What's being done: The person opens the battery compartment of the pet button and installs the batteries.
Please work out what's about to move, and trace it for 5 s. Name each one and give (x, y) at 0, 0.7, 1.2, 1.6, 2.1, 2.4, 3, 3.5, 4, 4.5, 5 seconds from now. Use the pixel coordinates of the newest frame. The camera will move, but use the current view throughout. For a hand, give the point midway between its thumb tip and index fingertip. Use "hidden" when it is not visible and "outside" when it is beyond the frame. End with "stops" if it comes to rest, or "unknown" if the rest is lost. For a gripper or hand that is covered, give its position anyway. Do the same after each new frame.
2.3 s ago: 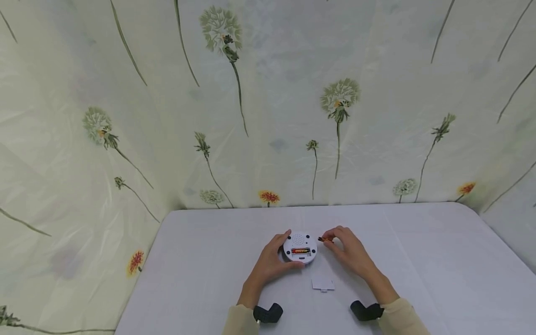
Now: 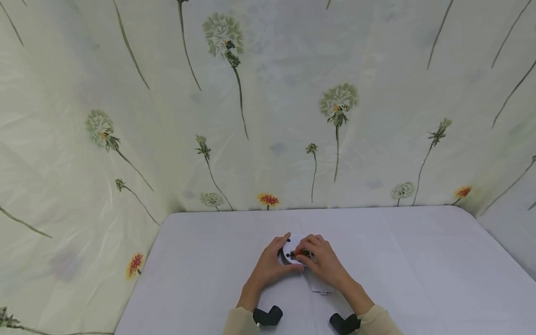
right hand: (305, 253) (306, 254) (306, 249) (306, 238) stops

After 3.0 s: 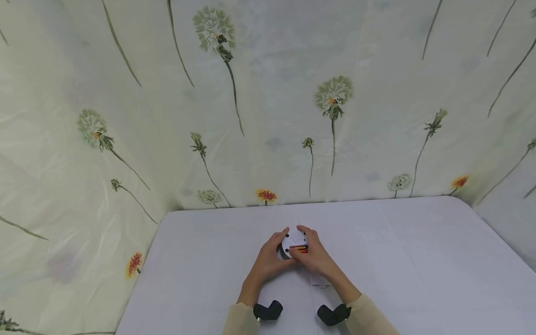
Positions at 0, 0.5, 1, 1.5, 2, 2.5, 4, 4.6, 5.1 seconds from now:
white battery cover: (319, 283) (319, 283) (319, 283) (319, 283) (319, 283) (319, 283) (322, 277) (322, 266) (318, 258)
right hand: (303, 235) (303, 235) (302, 235) (303, 234) (305, 233) (324, 235) (328, 275) (327, 265) (324, 257)

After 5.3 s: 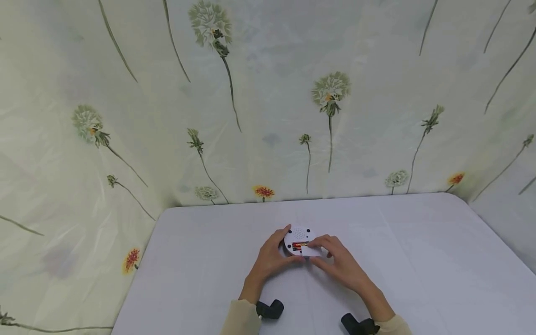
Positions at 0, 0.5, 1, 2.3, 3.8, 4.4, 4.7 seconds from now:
white battery cover: (311, 250) (305, 249) (302, 248) (300, 250) stops
right hand: (318, 251) (313, 250) (311, 249) (309, 245) (314, 236) stops

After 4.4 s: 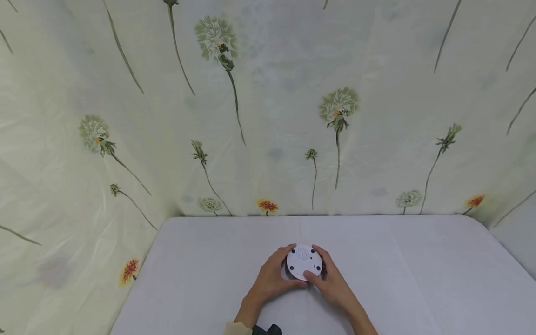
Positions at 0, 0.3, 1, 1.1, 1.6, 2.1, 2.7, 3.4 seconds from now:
left hand: (311, 259) (308, 258) (301, 251) (302, 252) (306, 253) (312, 260) (307, 255) (309, 256)

